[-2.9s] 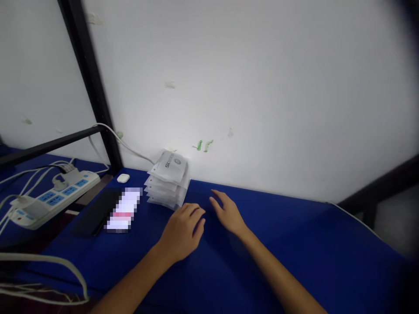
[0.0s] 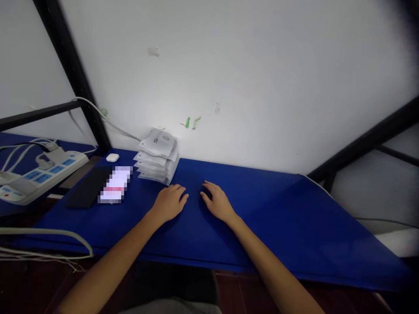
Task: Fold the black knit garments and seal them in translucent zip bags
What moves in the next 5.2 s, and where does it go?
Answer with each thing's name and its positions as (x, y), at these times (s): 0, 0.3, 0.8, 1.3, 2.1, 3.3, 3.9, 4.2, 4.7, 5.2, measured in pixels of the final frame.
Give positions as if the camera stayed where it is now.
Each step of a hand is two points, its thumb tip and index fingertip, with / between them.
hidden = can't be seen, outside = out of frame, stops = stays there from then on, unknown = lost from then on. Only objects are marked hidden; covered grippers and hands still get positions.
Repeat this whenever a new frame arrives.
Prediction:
translucent Rockbros zip bag: (159, 142) (159, 142) (160, 143) (161, 143) (193, 170) (196, 193) (194, 192) (194, 192) (198, 189) (196, 188)
left hand: (186, 194)/(187, 191) (155, 162)/(156, 160) (143, 148)/(141, 149) (143, 144)/(144, 147) (171, 169)/(172, 171) (200, 216)/(201, 208) (196, 218)/(198, 211) (194, 218)/(197, 210) (187, 208)/(191, 201) (202, 204)/(205, 204)
right hand: (202, 192)/(200, 185) (191, 171)/(188, 170) (179, 151)/(177, 159) (177, 149)/(177, 153) (206, 178)/(207, 182) (215, 187)/(213, 181) (220, 192)/(213, 186) (221, 194)/(213, 187) (225, 202)/(218, 197) (220, 210)/(218, 207)

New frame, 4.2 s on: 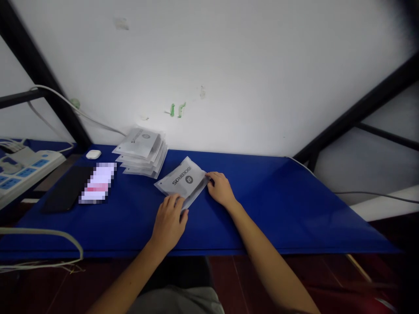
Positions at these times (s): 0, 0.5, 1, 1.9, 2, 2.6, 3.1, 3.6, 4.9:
translucent Rockbros zip bag: (183, 182) (187, 179) (185, 179) (189, 173) (188, 173) (189, 177) (191, 177) (192, 177) (196, 182)
left hand: (185, 208)/(187, 200) (177, 199)/(181, 191) (192, 194)/(196, 193) (200, 190)/(199, 193) (199, 189)/(198, 192) (209, 194)/(207, 194) (203, 192)/(199, 194) (200, 192)/(197, 194) (176, 175)/(174, 167)
right hand: (211, 182)/(204, 176) (215, 190)/(209, 185) (211, 197)/(208, 195) (212, 192)/(209, 193) (214, 191)/(210, 190) (215, 191)/(209, 192) (218, 190)/(212, 190) (216, 190)/(211, 192) (216, 178)/(213, 175)

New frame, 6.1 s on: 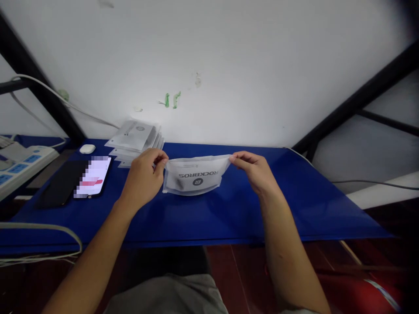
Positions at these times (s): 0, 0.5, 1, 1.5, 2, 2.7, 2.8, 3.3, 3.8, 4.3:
translucent Rockbros zip bag: (196, 175) (195, 160) (168, 161) (124, 203) (119, 202) (114, 201) stops
black knit garment: hidden (190, 189) (190, 189) (180, 183) (181, 184) (176, 182) (176, 181) (177, 178) (176, 179) (178, 184)
left hand: (163, 160)/(168, 161) (156, 141)/(161, 140) (119, 148)/(118, 146) (91, 224)/(83, 213) (149, 200)/(151, 192) (155, 190)/(153, 180) (167, 190)/(164, 178) (178, 184)/(176, 172) (179, 182)/(172, 167) (181, 184)/(180, 179)
right hand: (228, 159)/(232, 160) (236, 137)/(238, 139) (218, 145)/(216, 143) (195, 175)/(191, 174) (189, 181)/(188, 173) (188, 188)/(182, 176) (188, 188)/(182, 178) (196, 185)/(186, 182) (190, 180)/(187, 177) (202, 179)/(196, 178)

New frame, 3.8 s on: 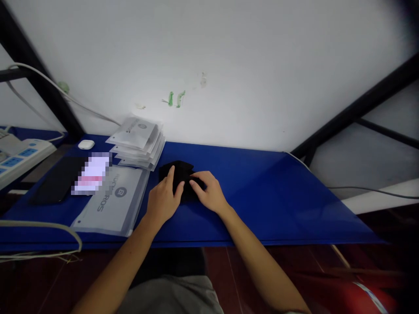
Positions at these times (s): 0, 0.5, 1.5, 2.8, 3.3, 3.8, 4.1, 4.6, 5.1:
black knit garment: (179, 180) (181, 184) (183, 186) (183, 179) (188, 179) (182, 178) (180, 183) (192, 179) (197, 157)
left hand: (181, 182)/(173, 166) (183, 184)/(181, 179) (181, 187)/(181, 183) (183, 187)/(185, 185) (183, 189)/(182, 188) (180, 191)/(179, 188) (165, 200)/(166, 203) (165, 179)/(163, 178) (166, 146)/(168, 146)
right hand: (192, 180)/(189, 177) (203, 180)/(197, 179) (206, 179)/(200, 175) (204, 179)/(201, 178) (213, 175)/(209, 174) (199, 184)/(192, 173) (207, 186)/(198, 182) (225, 171)/(223, 173) (228, 148)/(224, 153)

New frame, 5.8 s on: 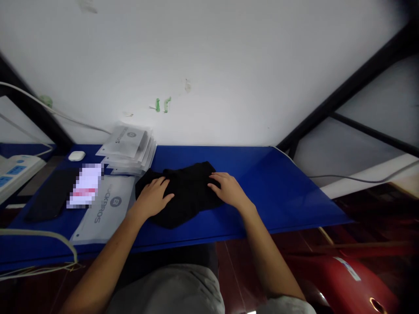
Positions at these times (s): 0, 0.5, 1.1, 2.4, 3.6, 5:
left hand: (172, 191)/(171, 179) (176, 184)/(177, 166) (189, 200)/(179, 182) (179, 213)/(176, 191) (167, 220)/(171, 215) (168, 200)/(171, 190)
right hand: (209, 183)/(208, 178) (200, 184)/(197, 168) (193, 182)/(196, 170) (199, 200)/(198, 183) (218, 220)/(202, 206) (211, 193)/(209, 183)

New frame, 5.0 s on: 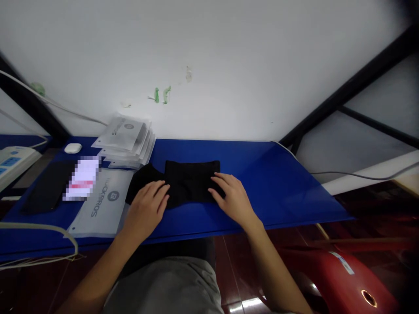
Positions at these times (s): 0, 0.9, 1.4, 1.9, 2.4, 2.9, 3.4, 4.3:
black knit garment: (179, 184) (179, 191) (180, 192) (182, 189) (183, 188) (183, 189) (182, 188) (172, 190)
left hand: (167, 194)/(170, 183) (161, 204)/(167, 204) (164, 178)/(168, 174) (184, 199)/(180, 185) (183, 195)/(181, 185) (182, 196)/(179, 186) (181, 197)/(180, 186) (156, 206)/(156, 194)
right hand: (211, 187)/(209, 177) (222, 203)/(213, 200) (220, 185)/(217, 182) (206, 194)/(202, 185) (208, 192)/(204, 183) (218, 189)/(228, 194) (220, 185)/(226, 185) (197, 204)/(190, 190)

